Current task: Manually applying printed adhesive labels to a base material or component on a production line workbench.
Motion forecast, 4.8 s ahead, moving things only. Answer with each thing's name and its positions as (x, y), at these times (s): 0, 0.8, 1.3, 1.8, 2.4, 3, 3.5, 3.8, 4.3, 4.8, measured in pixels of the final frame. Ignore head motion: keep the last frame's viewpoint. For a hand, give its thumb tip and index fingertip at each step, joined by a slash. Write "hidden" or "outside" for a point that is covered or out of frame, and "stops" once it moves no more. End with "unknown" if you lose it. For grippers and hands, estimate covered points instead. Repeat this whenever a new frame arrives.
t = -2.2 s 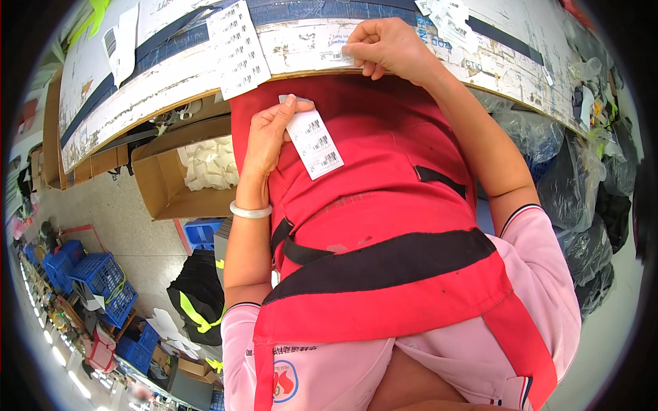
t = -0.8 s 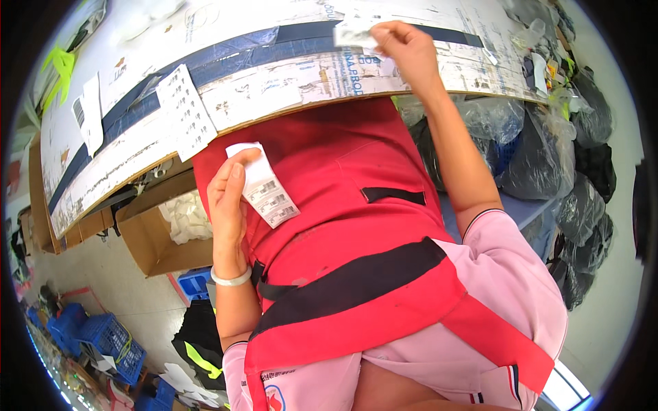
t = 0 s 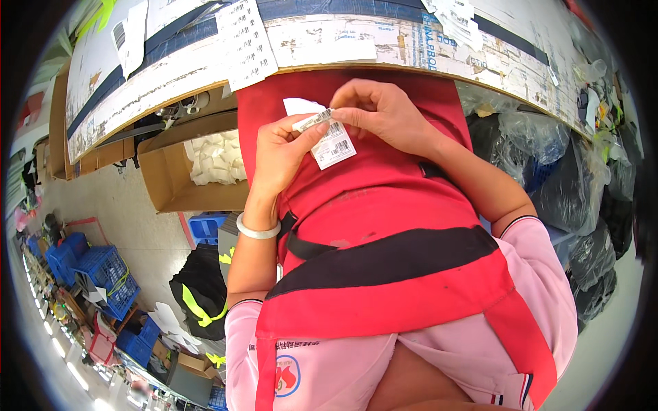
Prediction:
white barcode label backing strip: (322, 134) (316, 139) (315, 140) (314, 140) (316, 140) (316, 138) (314, 138) (315, 136) (311, 138) (316, 114)
small barcode label: (313, 120) (341, 39) (335, 38) (353, 33) (347, 44) (341, 49) (340, 50) (345, 47) (454, 23) hidden
left hand: (324, 128)/(329, 117) (296, 99)/(319, 114) (298, 101)/(318, 114) (300, 102)/(318, 113) (301, 103)/(318, 113) (303, 103)/(318, 113) (302, 104)/(318, 112) (299, 101)/(317, 109) (311, 135)/(317, 123) (317, 121)/(323, 111)
right hand: (340, 114)/(339, 119) (357, 41)/(356, 36) (333, 65)/(319, 26) (354, 63)/(346, 23) (360, 37)/(361, 41) (353, 39)/(357, 44) (350, 40)/(356, 47) (359, 39)/(362, 45) (463, 34)/(475, 36) (340, 129)/(344, 134)

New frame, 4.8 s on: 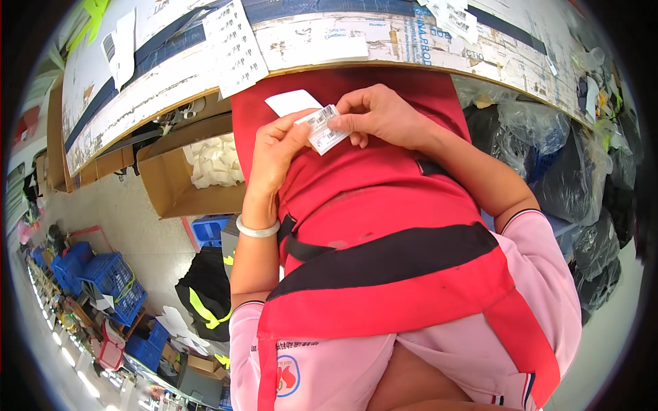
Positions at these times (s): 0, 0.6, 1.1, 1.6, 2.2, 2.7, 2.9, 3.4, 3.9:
small barcode label: (318, 119) (327, 73) (331, 47) (330, 49) (365, 42) (439, 12) hidden hidden hidden
small barcode label: hidden hidden hidden hidden hidden hidden (333, 133) (310, 122) (313, 118)
left hand: (311, 123)/(317, 112) (288, 107)/(312, 118) (295, 106)/(312, 117) (295, 107)/(313, 117) (289, 107)/(310, 117) (314, 130)/(317, 111) (317, 122)/(319, 104) (317, 126)/(320, 124) (320, 120)/(320, 128)
right hand: (334, 130)/(339, 135) (346, 67)/(345, 71) (342, 38)/(347, 42) (341, 39)/(347, 44) (378, 32)/(380, 41) (427, 31)/(436, 27) (348, 131)/(351, 130) (333, 112)/(333, 110) (337, 106)/(336, 104)

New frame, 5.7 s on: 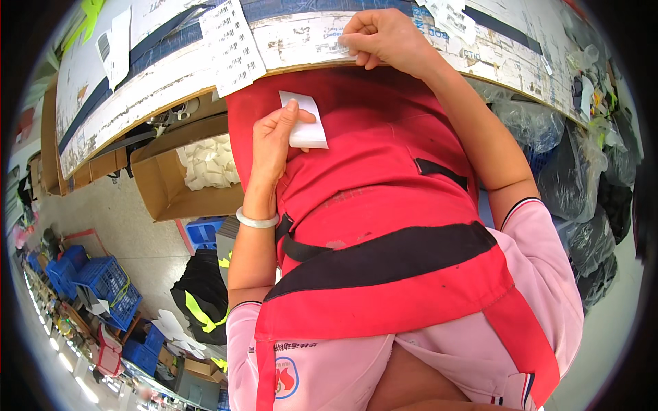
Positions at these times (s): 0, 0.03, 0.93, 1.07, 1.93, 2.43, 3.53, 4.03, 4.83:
white barcode label backing strip: (305, 120) (305, 120) (313, 118) (311, 121) (319, 127) (267, 143) hidden hidden hidden
white barcode label backing strip: (230, 47) (230, 47) (230, 47) (230, 47) (230, 47) (230, 47) (231, 70) (303, 143) (294, 144)
small barcode label: (331, 47) (331, 47) (340, 105) (329, 116) (340, 108) (453, 15) hidden hidden hidden
left hand: (292, 103)/(311, 119) (292, 102)/(311, 119) (312, 121)/(321, 118) (315, 122)/(320, 118) (324, 124)/(327, 125) (257, 137)/(265, 131) (230, 117)/(251, 117) (308, 122)/(314, 119) (300, 109)/(306, 103)
right hand: (341, 37)/(347, 43) (341, 37)/(347, 43) (356, 93)/(358, 97) (347, 104)/(348, 106) (354, 96)/(351, 100) (467, 19)/(475, 11) (266, 112)/(266, 108) (318, 101)/(315, 97) (325, 93)/(315, 100)

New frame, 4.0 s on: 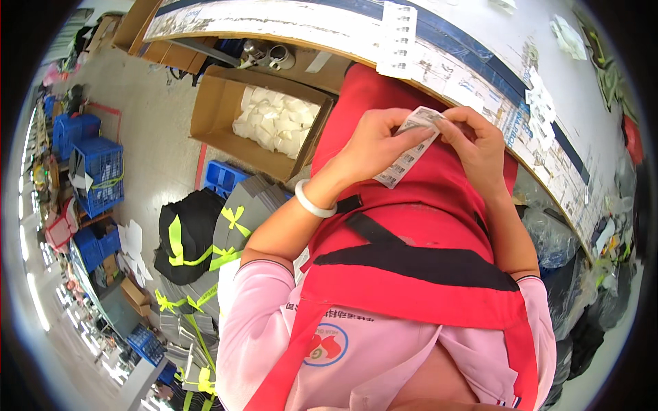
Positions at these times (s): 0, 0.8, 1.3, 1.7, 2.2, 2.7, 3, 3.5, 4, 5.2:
white barcode label backing strip: (408, 147) (408, 142) (409, 143) (412, 141) (391, 138) (391, 137) (390, 137) (390, 137) (385, 139) (416, 144)
small barcode label: (428, 117) (424, 114) (423, 116) (456, 96) (459, 94) (457, 96) (456, 94) (456, 94) (500, 101) hidden
left hand: (425, 134)/(427, 135) (423, 121)/(427, 120) (423, 121)/(423, 119) (425, 120)/(426, 121) (400, 109)/(402, 113) (401, 109)/(402, 114) (400, 109)/(401, 113) (399, 108)/(401, 113) (392, 111)/(395, 113) (413, 104)/(416, 115)
right hand: (442, 125)/(439, 120) (449, 123)/(437, 123) (443, 127)/(433, 127) (470, 104)/(465, 105) (470, 95)/(469, 100) (467, 93)/(466, 99) (466, 93)/(466, 100) (466, 93)/(465, 99) (513, 106)/(508, 110) (441, 126)/(443, 123)

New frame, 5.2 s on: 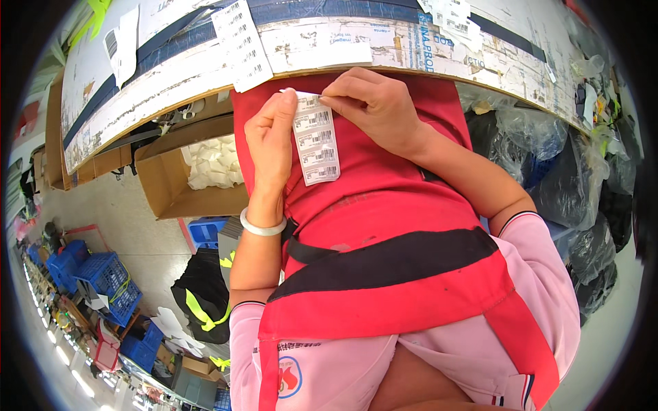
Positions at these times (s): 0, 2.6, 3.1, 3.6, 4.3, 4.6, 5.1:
white barcode label backing strip: (316, 138) (315, 143) (305, 145) (310, 136) (326, 147) stops
small barcode label: (311, 102) (337, 54) (449, 17) hidden hidden hidden hidden
small barcode label: hidden hidden hidden hidden (306, 119) (308, 117) (326, 80)
left hand: (291, 97)/(304, 105) (289, 98)/(300, 104) (272, 106)/(284, 107) (270, 96)/(286, 101) (319, 125)/(320, 113) (317, 120)/(318, 116) (299, 105)/(320, 119)
right hand: (332, 103)/(333, 96) (351, 44)/(355, 51) (462, 22)/(462, 25) (359, 97)/(359, 97) (330, 111)/(329, 108) (335, 99)/(338, 95) (347, 72)/(345, 73)

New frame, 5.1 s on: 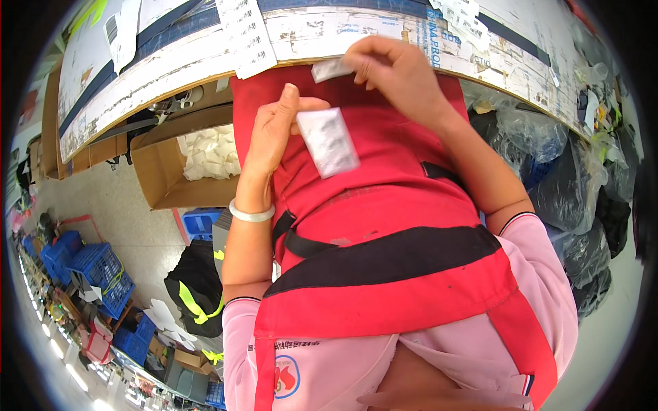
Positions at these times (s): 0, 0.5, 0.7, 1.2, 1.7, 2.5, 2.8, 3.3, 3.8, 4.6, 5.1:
white barcode label backing strip: (327, 141) (309, 138) (308, 138) (309, 139) (309, 136) (302, 136) (314, 124) (332, 128) (317, 137) (316, 137) (312, 139)
small barcode label: (331, 70) (343, 44) (342, 44) (343, 44) (344, 45) (441, 19) (401, 22) stops
small barcode label: hidden hidden hidden hidden hidden hidden (312, 116) (317, 111) (342, 42) (342, 45) (403, 11)
left hand: (302, 94)/(322, 110) (299, 95)/(312, 98) (299, 94)/(312, 98) (299, 95)/(311, 97) (297, 93)/(309, 93) (297, 112)/(301, 96) (305, 106)/(313, 96) (317, 114)/(328, 119) (303, 97)/(322, 110) (307, 101)/(320, 110) (301, 103)/(316, 110)
right hand: (353, 63)/(350, 64) (357, 33)/(359, 38) (356, 34)/(359, 40) (355, 34)/(359, 40) (355, 36)/(358, 41) (441, 36)/(445, 32) (334, 128)/(337, 132) (340, 96)/(340, 94) (352, 34)/(358, 40) (356, 34)/(361, 42) (426, 9)/(424, 17)

